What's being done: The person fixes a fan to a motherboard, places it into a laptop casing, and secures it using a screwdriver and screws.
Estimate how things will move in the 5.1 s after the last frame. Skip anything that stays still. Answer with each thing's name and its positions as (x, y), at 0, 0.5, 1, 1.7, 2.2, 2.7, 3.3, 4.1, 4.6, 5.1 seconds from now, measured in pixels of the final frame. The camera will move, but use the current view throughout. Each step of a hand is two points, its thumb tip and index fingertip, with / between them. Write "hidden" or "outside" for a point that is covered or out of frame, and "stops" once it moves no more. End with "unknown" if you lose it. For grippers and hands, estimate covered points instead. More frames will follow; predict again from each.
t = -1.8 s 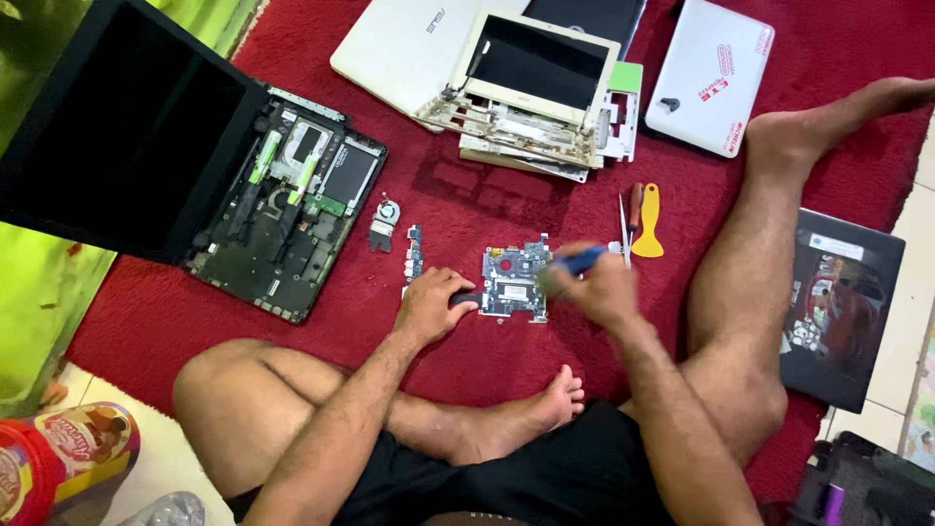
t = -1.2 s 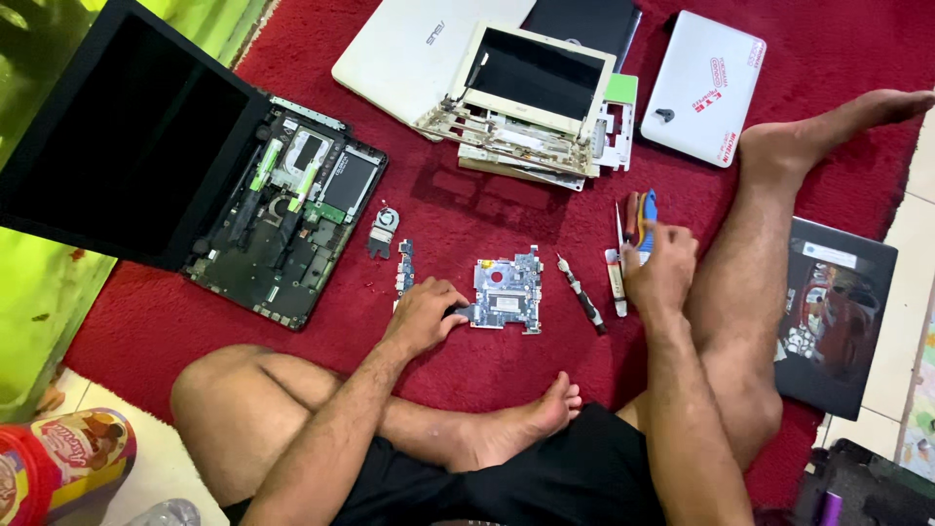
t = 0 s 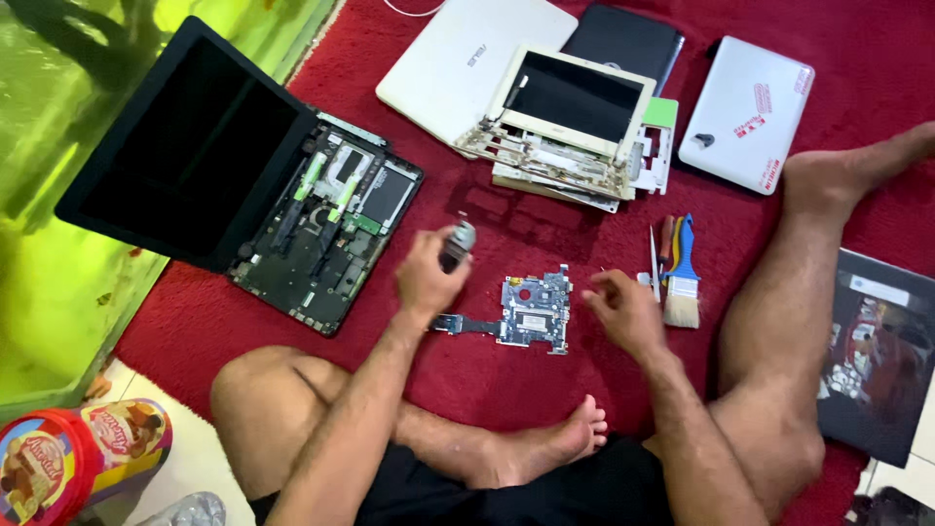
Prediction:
small laptop cooling fan: (457, 244) (550, 292) (547, 284) (537, 290) (536, 293) (537, 294) (526, 289) hidden hidden hidden
left hand: (470, 262)/(453, 232) (538, 316)/(539, 273) (534, 294)/(532, 281) (513, 302)/(517, 288) (522, 302)/(525, 280) (507, 295)/(515, 282) (501, 296)/(507, 284) stops
right hand: (585, 298)/(590, 283) (563, 295)/(568, 280) (551, 299)/(564, 270) (552, 287)/(545, 276) (550, 290)/(543, 281) (546, 316)/(544, 283) (527, 300)/(521, 293) (518, 303)/(520, 298) stops

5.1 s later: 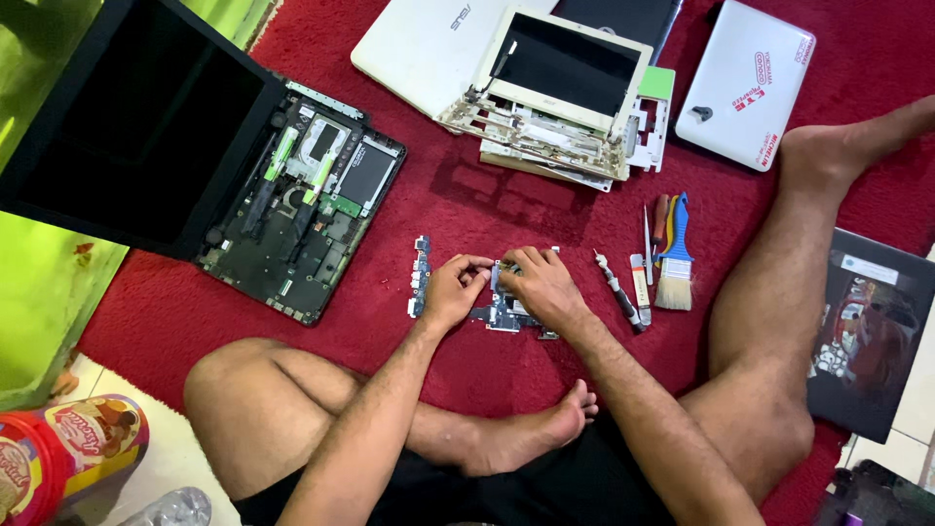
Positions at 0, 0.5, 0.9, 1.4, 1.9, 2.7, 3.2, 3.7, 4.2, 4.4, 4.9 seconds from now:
left hand: (486, 274)/(492, 262) (486, 276)/(492, 263) (487, 275)/(493, 262) (488, 278)/(493, 263) (489, 283)/(495, 264) (506, 288)/(496, 286) (507, 287)/(502, 273) (510, 286)/(510, 265) stops
right hand: (505, 283)/(503, 280) (508, 286)/(505, 278) (509, 288)/(507, 281) (506, 288)/(508, 284) (504, 286)/(505, 282) (542, 290)/(536, 264) (543, 292)/(541, 264) (543, 291)/(538, 267) (550, 290)/(550, 263) stops

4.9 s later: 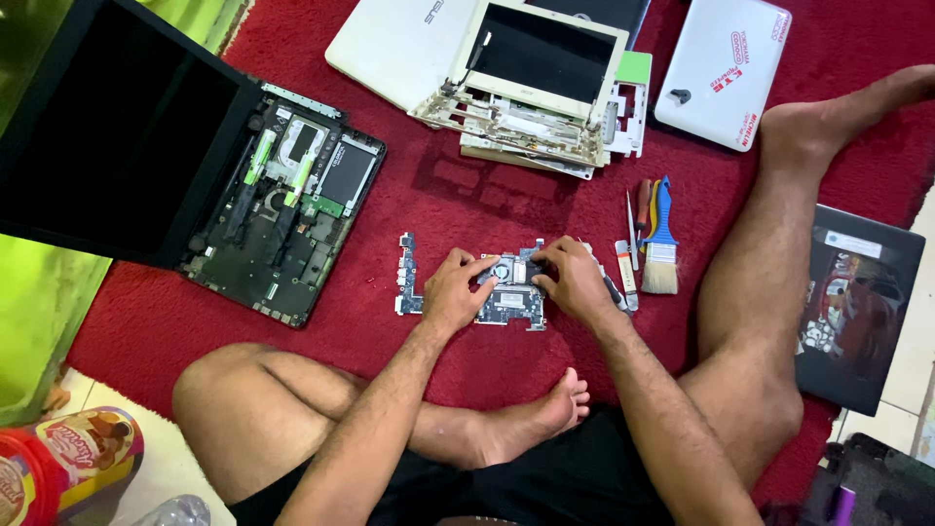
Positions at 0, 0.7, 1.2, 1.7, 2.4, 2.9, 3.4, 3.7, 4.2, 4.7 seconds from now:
black and silver screwdriver: (611, 283) (593, 263) (581, 267) (579, 267) (602, 259) (556, 281) (558, 279) (556, 278) (547, 281) (519, 280)
left hand: (496, 282)/(497, 261) (411, 249)/(414, 236) (367, 277)/(371, 272) (380, 261)/(381, 256) (361, 245)/(357, 253) (494, 276)/(492, 267) (488, 270)/(488, 271) (489, 273)/(488, 272) (494, 271)/(501, 260) (494, 291)/(504, 275)
right hand: (535, 281)/(533, 259) (587, 283)/(594, 255) (580, 286)/(586, 253) (572, 285)/(579, 255) (609, 270)/(601, 249) (553, 284)/(551, 271) (550, 274)/(547, 272) (549, 273)/(547, 272) (536, 280)/(541, 278) (526, 282)/(534, 282)

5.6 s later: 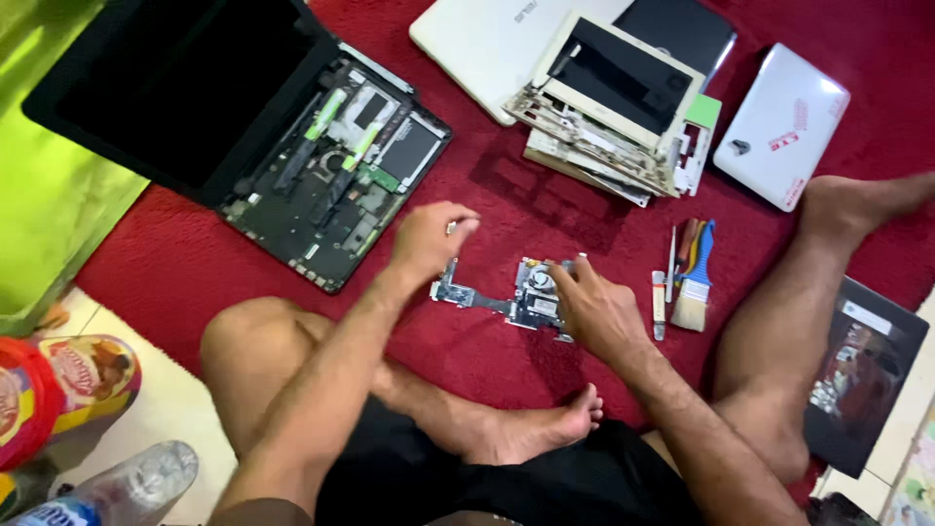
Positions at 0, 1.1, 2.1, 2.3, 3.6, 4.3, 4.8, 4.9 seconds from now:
black and silver screwdriver: hidden hidden hidden hidden (617, 292) (610, 278) (600, 274) (599, 272)
left hand: (478, 222)/(479, 217) (422, 238)/(419, 240) (537, 280)/(536, 274) (534, 276)/(533, 276) (549, 278)/(547, 278) (546, 278)/(553, 262) stops
right hand: (559, 290)/(550, 274) (560, 289)/(539, 260) (567, 293)/(555, 277) (568, 302)/(555, 278) (607, 295)/(630, 286) (602, 281)/(614, 270) (596, 278)/(603, 269) (595, 278)/(600, 268)

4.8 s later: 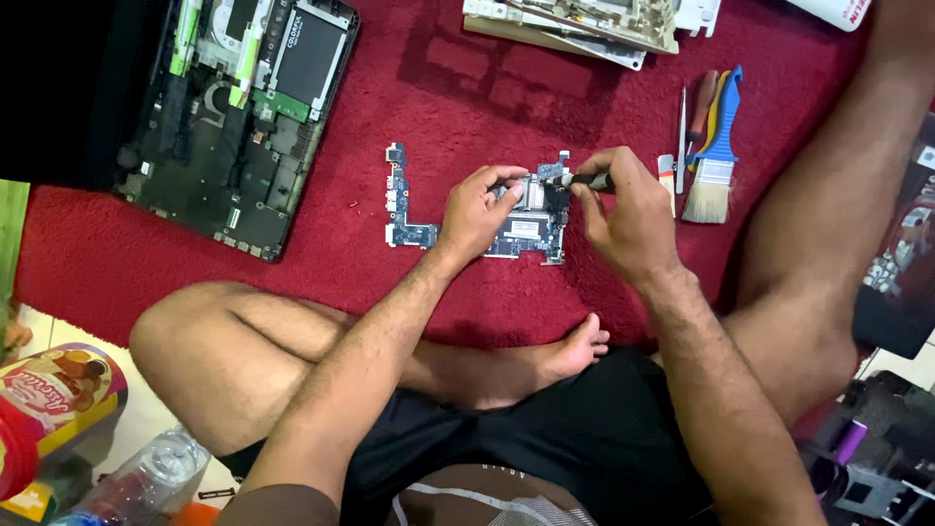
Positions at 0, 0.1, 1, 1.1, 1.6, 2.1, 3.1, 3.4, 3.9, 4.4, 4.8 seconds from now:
black and silver screwdriver: (583, 180) (581, 179) (553, 172) (552, 173) (545, 177) (547, 180) (545, 175) hidden hidden hidden (590, 160)
left hand: (521, 187)/(525, 170) (521, 187)/(525, 169) (518, 187)/(524, 170) (519, 188)/(524, 171) (518, 189)/(526, 172) (517, 188)/(525, 172) (523, 203)/(534, 180) (467, 175)/(473, 166) (366, 195)/(363, 189) (357, 180)/(350, 182) (461, 176)/(456, 180)
right hand: (580, 185)/(586, 173) (577, 186)/(582, 173) (551, 185)/(557, 162) (554, 185)/(558, 167) (559, 178)/(573, 177) (562, 183)/(571, 184) (559, 183)/(541, 155) (556, 176)/(561, 173) (553, 180)/(568, 176) (559, 185)/(549, 170) (575, 174)/(585, 143)

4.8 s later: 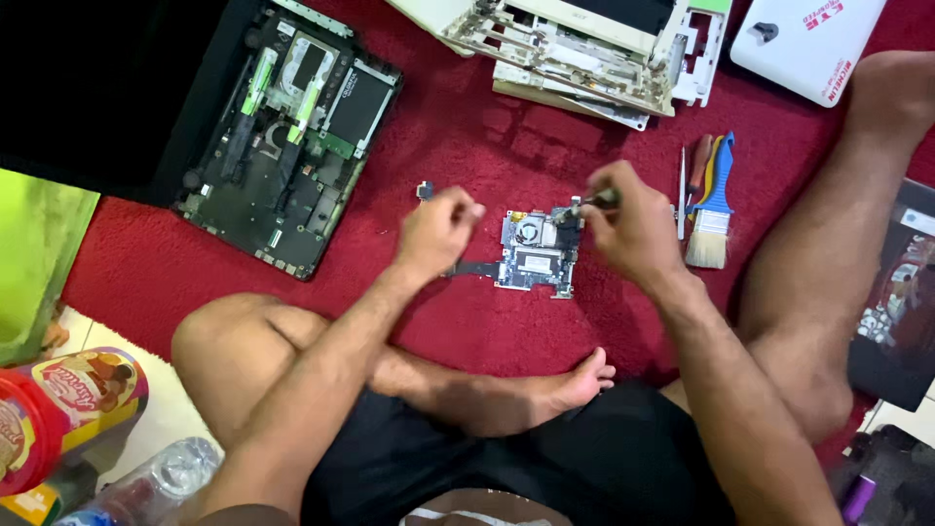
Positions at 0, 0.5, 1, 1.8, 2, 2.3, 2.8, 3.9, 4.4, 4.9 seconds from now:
black and silver screwdriver: (596, 202) (644, 227) (633, 230) (601, 239) (594, 242) (571, 241) hidden hidden (636, 225) (633, 222)
left hand: (481, 210)/(476, 214) (556, 234)/(555, 222) (554, 243)/(557, 235) (544, 254)/(571, 230) (544, 253)/(571, 231) (543, 250)/(569, 230) (488, 234)/(502, 214) (496, 269)/(496, 237) (491, 284)/(492, 251) (483, 276)/(484, 258)
right hand: (583, 213)/(592, 187) (636, 225)/(669, 211) (620, 231)/(648, 204) (595, 245)/(601, 229) (591, 248)/(593, 234) (577, 247)/(580, 239) (576, 243)/(584, 246) (578, 252)/(563, 234) (636, 226)/(648, 212) (621, 252)/(641, 226)

